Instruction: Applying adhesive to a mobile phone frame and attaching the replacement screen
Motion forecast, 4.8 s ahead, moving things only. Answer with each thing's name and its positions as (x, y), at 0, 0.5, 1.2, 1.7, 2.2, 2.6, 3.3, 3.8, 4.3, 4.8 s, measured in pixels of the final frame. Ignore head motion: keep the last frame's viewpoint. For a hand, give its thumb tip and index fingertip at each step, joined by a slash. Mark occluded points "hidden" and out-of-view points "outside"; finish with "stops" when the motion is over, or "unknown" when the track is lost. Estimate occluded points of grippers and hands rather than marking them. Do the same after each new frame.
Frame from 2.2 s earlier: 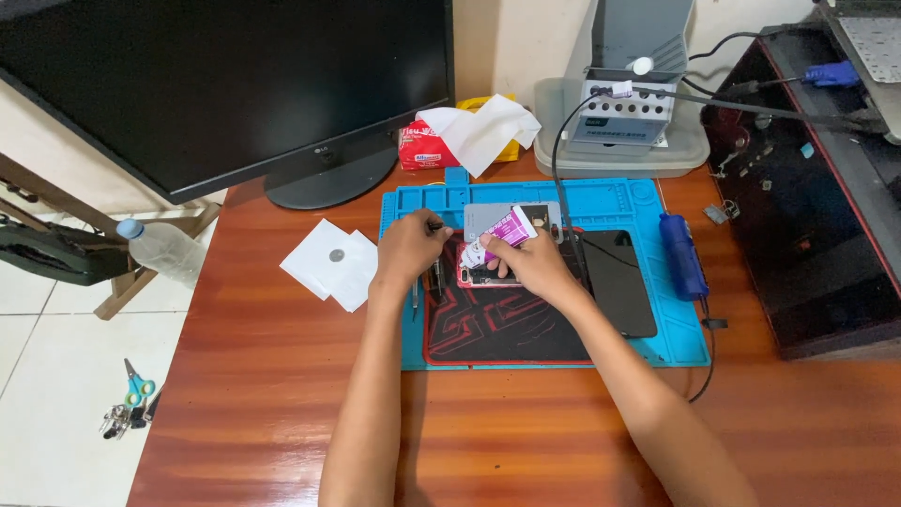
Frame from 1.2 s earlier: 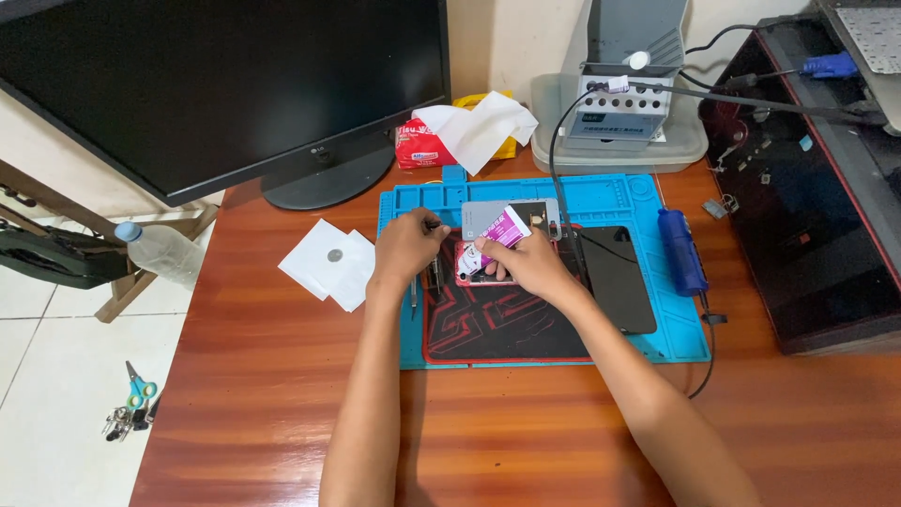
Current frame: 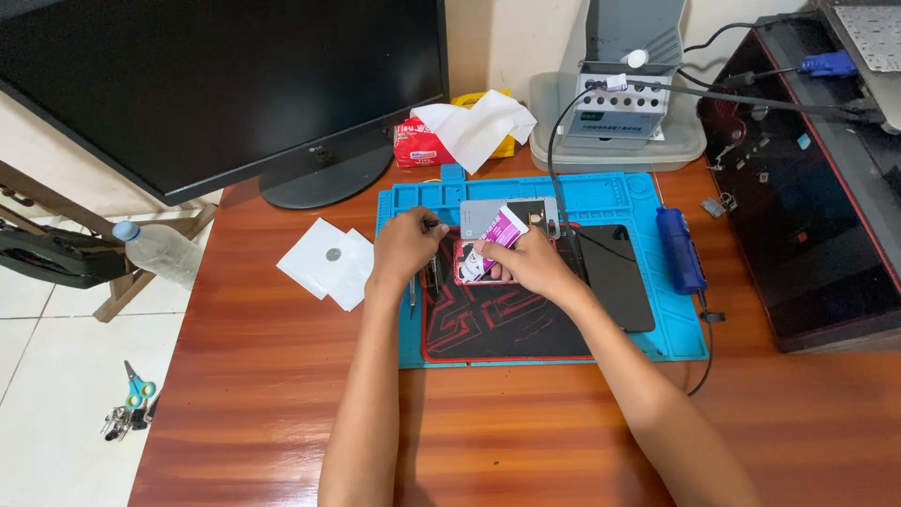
purple and white glue tube: (494, 241) (497, 240) (502, 239) (508, 237) (512, 238) (521, 235) (511, 238) (515, 236) (508, 239) (499, 241)
right hand: (481, 247)/(486, 264) (484, 246)/(491, 264) (486, 245)/(500, 266) (492, 244)/(508, 264) (497, 245)/(518, 268) (503, 239)/(530, 266) (493, 243)/(516, 269) (500, 240)/(518, 266) (488, 247)/(511, 272) (483, 249)/(494, 267)

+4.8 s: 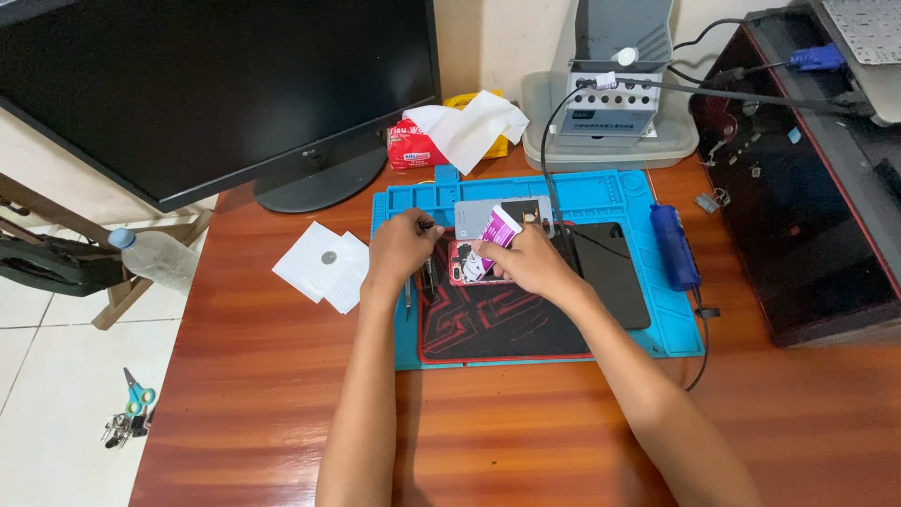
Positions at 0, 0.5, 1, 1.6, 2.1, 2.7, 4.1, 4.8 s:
purple and white glue tube: (493, 241) (495, 239) (488, 243) (504, 239) (515, 236) (522, 235) (539, 233) (548, 231)
small black glue cap: (424, 224) (423, 224) (423, 223) (423, 224) (424, 224) (423, 225) (425, 224) (449, 223)
left hand: (438, 229)/(430, 224) (438, 230)/(429, 225) (439, 229)/(429, 224) (439, 230)/(430, 224) (439, 229)/(429, 224) (439, 229)/(430, 223) (439, 229)/(430, 224) (463, 232)/(458, 224)
right hand: (477, 249)/(488, 266) (481, 247)/(491, 264) (474, 252)/(485, 267) (485, 248)/(509, 273) (501, 242)/(525, 269) (508, 245)/(531, 267) (538, 239)/(545, 253) (547, 237)/(555, 246)

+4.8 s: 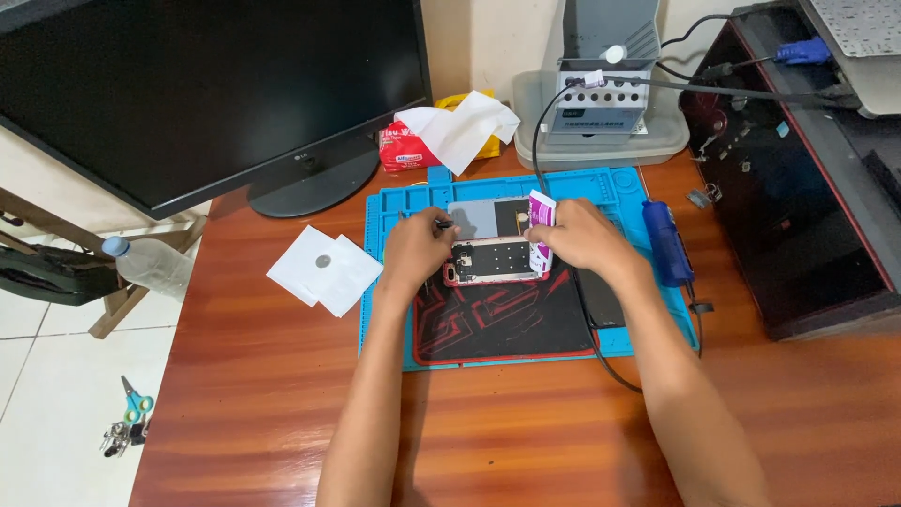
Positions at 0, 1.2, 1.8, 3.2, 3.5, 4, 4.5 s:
purple and white glue tube: (541, 230) (554, 218) (558, 210) (508, 206) (487, 223) stops
small black glue cap: (442, 224) (477, 241) (475, 240) (420, 213) (409, 210) stops
left hand: (456, 232)/(452, 224) (488, 253)/(486, 244) (483, 247)/(482, 237) (433, 215)/(428, 208) (420, 209)/(415, 203) stops
right hand: (540, 236)/(548, 245) (551, 226)/(561, 241) (552, 219)/(573, 237) (491, 202)/(497, 228) (475, 224)/(475, 246) (474, 225)/(476, 249) (481, 227)/(485, 253)

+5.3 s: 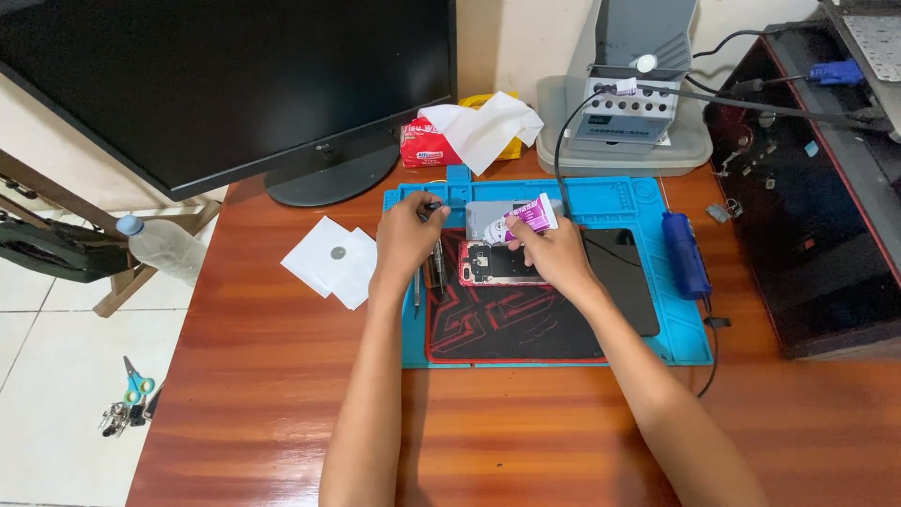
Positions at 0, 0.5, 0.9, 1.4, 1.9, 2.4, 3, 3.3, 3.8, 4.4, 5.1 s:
purple and white glue tube: (522, 220) (530, 216) (538, 213) (547, 210) (555, 208) (565, 205) (573, 204) (579, 202) (582, 202) (584, 207) (593, 187)
small black glue cap: (431, 207) (433, 208) (435, 209) (436, 209) (437, 209) (437, 209) (438, 208) (438, 207) (441, 208) (445, 208) (489, 215)
left hand: (443, 207)/(437, 203) (444, 208)/(439, 203) (447, 210)/(442, 204) (449, 212)/(444, 207) (449, 212)/(444, 207) (448, 211)/(443, 205) (450, 211)/(443, 205) (451, 210)/(444, 204) (454, 212)/(447, 205) (458, 211)/(452, 204) (508, 227)/(500, 212)
right hand: (512, 225)/(510, 245) (516, 221)/(516, 242) (527, 219)/(524, 235) (534, 213)/(536, 233) (545, 208)/(550, 237) (555, 206)/(562, 228) (565, 208)/(573, 227) (570, 206)/(578, 226) (576, 206)/(586, 228) (579, 209)/(588, 231) (585, 174)/(566, 191)

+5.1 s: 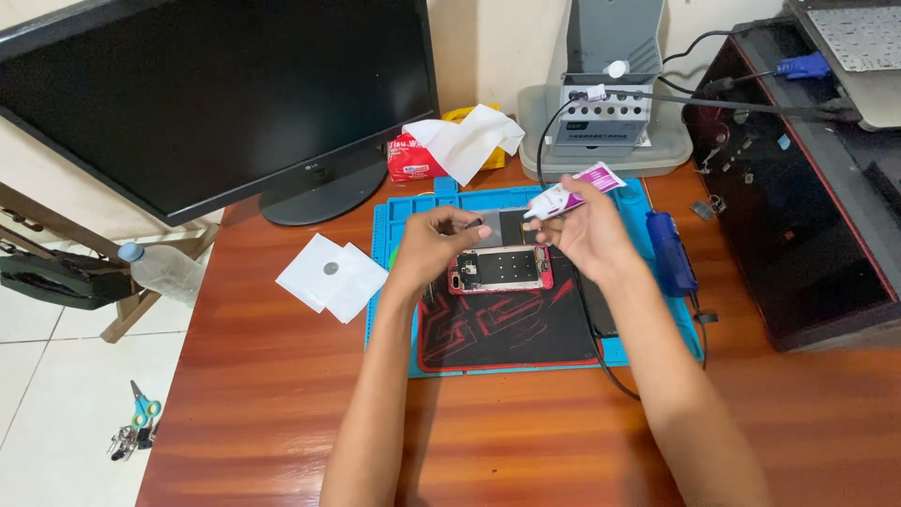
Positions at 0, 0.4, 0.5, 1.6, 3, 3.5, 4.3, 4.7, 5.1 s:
purple and white glue tube: (573, 192) (541, 208) (547, 204) (551, 188) (565, 182) (569, 183) (567, 183) (567, 183) (574, 178)
left hand: (491, 234)/(483, 220) (481, 226)/(476, 214) (481, 229)/(477, 216) (498, 215)/(485, 196) (492, 212)/(488, 196) (494, 210)/(496, 196) stops
right hand: (564, 179)/(548, 197) (520, 205)/(520, 216) (528, 194)/(522, 209) (547, 176)/(520, 187) (544, 180)/(536, 182) (549, 179)/(540, 177) (548, 176)/(537, 178) (549, 176)/(538, 178) (543, 182)/(537, 178)

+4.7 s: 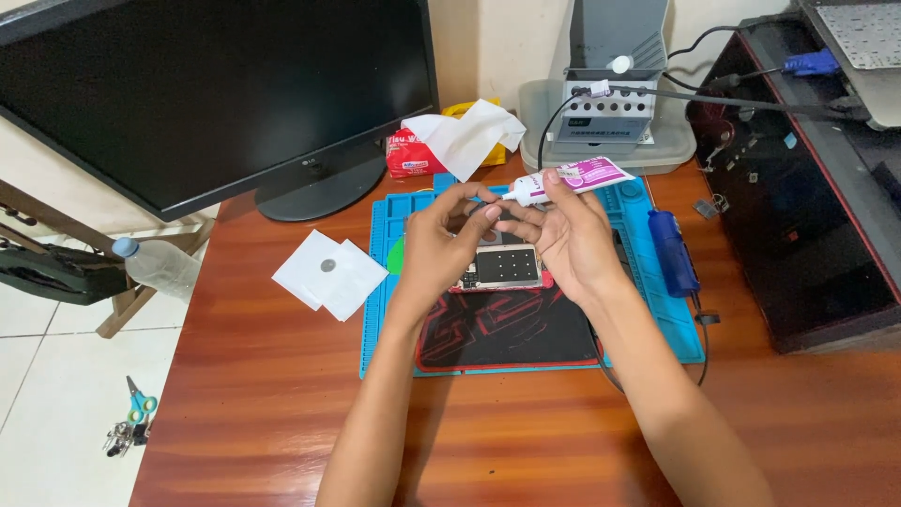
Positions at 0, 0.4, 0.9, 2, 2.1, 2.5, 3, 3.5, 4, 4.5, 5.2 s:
purple and white glue tube: (569, 180) (576, 175) (556, 181) (552, 186) (553, 187) (541, 199) (463, 198) (464, 198) (466, 200) (499, 223) hidden
small black glue cap: (474, 207) (475, 210) (482, 218) (486, 201) (485, 202) (485, 207) (423, 213) (422, 214) (426, 214) (454, 227) hidden
grey-backed replacement phone screen: (498, 232) (498, 232) (498, 232) (498, 232) (498, 232) (498, 232) (498, 232) (505, 223) (545, 182) (515, 163) (499, 241)
left hand: (498, 208)/(496, 198) (495, 210)/(496, 199) (499, 223)/(500, 192) (489, 207)/(490, 190) (493, 207)/(483, 185) (487, 208)/(493, 201) (423, 211)/(423, 206) (423, 216)/(424, 209) (428, 214)/(427, 208) (459, 226)/(462, 217) (478, 227)/(483, 217)
right hand: (550, 173)/(539, 175) (544, 179)/(538, 174) (513, 199)/(515, 184) (522, 187)/(514, 191) (521, 185)/(513, 192) (514, 195)/(512, 210) (540, 225)/(547, 195) (543, 232)/(547, 203) (594, 180)/(602, 172) (569, 177)/(576, 166) (537, 203)/(548, 175)

